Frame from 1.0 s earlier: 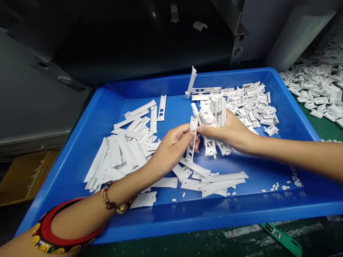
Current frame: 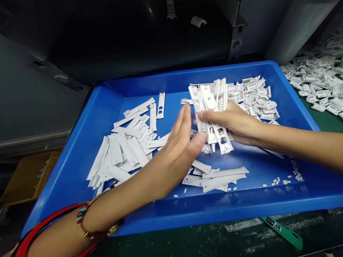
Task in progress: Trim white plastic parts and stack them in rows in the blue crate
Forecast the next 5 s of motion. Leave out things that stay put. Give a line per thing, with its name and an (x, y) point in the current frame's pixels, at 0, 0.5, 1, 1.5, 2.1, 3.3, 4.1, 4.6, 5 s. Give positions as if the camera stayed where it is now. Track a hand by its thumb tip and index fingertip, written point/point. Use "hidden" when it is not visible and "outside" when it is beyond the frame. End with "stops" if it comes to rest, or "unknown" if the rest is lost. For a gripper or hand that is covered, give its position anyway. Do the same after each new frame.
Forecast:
bundle of white slotted plastic parts: (212, 116) (230, 94) (229, 95) (228, 95) (228, 95) (236, 84) (245, 67) (222, 102) (216, 116)
white slotted plastic part: (270, 151) (270, 151) (270, 151) (270, 151) (270, 151) (270, 151) (275, 145) (206, 132) (176, 126)
plain white plastic strip: (226, 173) (224, 171) (217, 167) (232, 173) (225, 154) (225, 154) (201, 175) stops
plain white plastic strip: (223, 181) (220, 179) (209, 177) (210, 176) (218, 167) (221, 162) (197, 183) stops
right hand: (193, 118)/(197, 107) (212, 89)/(217, 82) (210, 91)/(216, 85) (209, 92)/(213, 85) (211, 92)/(215, 87) (219, 77)/(225, 71) (230, 51)/(235, 50) (204, 100)/(209, 95) (196, 120)/(200, 111)

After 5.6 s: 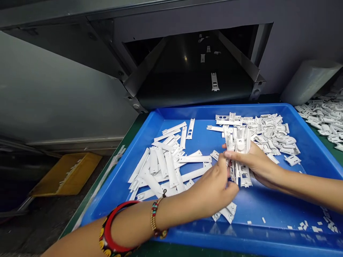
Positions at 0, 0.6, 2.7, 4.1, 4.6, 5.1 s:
bundle of white slotted plastic parts: (238, 154) (262, 121) (267, 115) (267, 118) stops
plain white plastic strip: hidden (219, 129) (208, 128) (183, 158) hidden hidden
left hand: (231, 180)/(233, 162) (207, 154)/(207, 151) (207, 132)/(208, 137) (177, 155)/(180, 153) (197, 176)/(215, 169) (208, 175)/(216, 172)
right hand: (224, 153)/(224, 147) (249, 114)/(249, 111) (257, 105)/(260, 100) (254, 108)/(260, 104) stops

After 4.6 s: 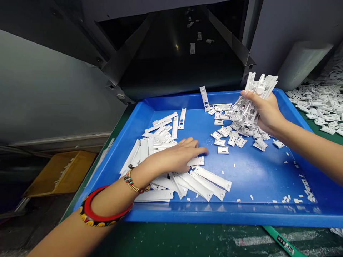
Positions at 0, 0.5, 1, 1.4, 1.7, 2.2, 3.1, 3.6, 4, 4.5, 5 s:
bundle of white slotted plastic parts: (254, 101) (253, 102) (254, 100) (255, 99) (256, 98) (261, 93) (253, 98) (236, 116) (231, 125) (239, 114) (239, 115)
white slotted plastic part: (205, 99) (205, 99) (205, 99) (205, 99) (205, 99) (205, 97) (217, 117) (220, 116) (220, 125) (221, 115) (225, 120)
plain white plastic strip: (213, 178) (213, 178) (213, 178) (213, 178) (211, 183) (204, 171) stops
small white plastic clip: hidden hidden (201, 157) (220, 140) (220, 140) (220, 140) (220, 140) hidden hidden hidden hidden
left hand: (188, 164)/(206, 156) (199, 162)/(207, 160) (195, 156)/(203, 148) (222, 150)/(222, 128) (207, 185)/(204, 180) (211, 107)/(206, 108) (212, 106)/(218, 106) (208, 100)/(216, 98) (215, 114)/(222, 104) (225, 138)/(218, 150) (219, 129)/(228, 123)
right hand: (241, 92)/(249, 87) (242, 92)/(248, 87) (243, 89)/(247, 83) (244, 89)/(248, 79) (246, 86)/(252, 77) (253, 79)/(258, 71) (244, 87)/(249, 82) (223, 116)/(223, 107) (219, 117)/(220, 115) (228, 109)/(227, 104) (229, 105)/(230, 103)

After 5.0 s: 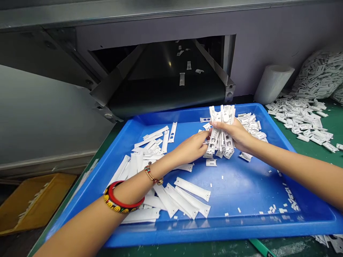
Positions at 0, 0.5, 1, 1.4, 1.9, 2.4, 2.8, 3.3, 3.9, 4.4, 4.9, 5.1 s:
bundle of white slotted plastic parts: (221, 131) (228, 123) (225, 124) (223, 126) (222, 127) (222, 128) (222, 129) (221, 132) (246, 103) (242, 108) (238, 112) (242, 111)
white slotted plastic part: (209, 136) (211, 126) (207, 129) (205, 131) (204, 133) (203, 132) (204, 132) (203, 130) hidden hidden hidden hidden
white slotted plastic part: (207, 120) (207, 120) (207, 120) (207, 120) (207, 120) (207, 120) (207, 120) (207, 120) (207, 120) (216, 119) (215, 112) (203, 132)
left hand: (206, 144)/(215, 138) (205, 138)/(210, 121) (208, 137)/(211, 138) (207, 128)/(207, 139) (205, 131)/(205, 140) (207, 134)/(202, 142) (208, 133)/(203, 142) (207, 131)/(204, 140) (203, 106)/(209, 109) (209, 120)/(213, 122) (211, 119)/(216, 116) (205, 139)/(207, 139)
right hand: (211, 124)/(213, 121) (218, 114)/(221, 113) (216, 117)/(216, 117) (212, 121)/(211, 119) (213, 123)/(211, 120) (211, 125)/(212, 122) (210, 124)/(213, 123) (211, 126)/(211, 126) (234, 98)/(240, 92) (236, 98)/(242, 95) (231, 102)/(238, 97) (233, 100)/(238, 96)

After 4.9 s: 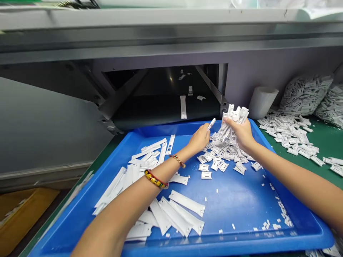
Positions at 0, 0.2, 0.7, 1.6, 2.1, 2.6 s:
bundle of white slotted plastic parts: (232, 126) (234, 126) (235, 132) (236, 142) (244, 140) (231, 151)
white slotted plastic part: (211, 126) (199, 145) (171, 175) (154, 180) (158, 176) (165, 174)
left hand: (208, 132)/(212, 129) (201, 151)/(203, 151) (181, 183)/(183, 180) (173, 182)/(162, 193) (175, 185)/(164, 191) (178, 180)/(173, 182)

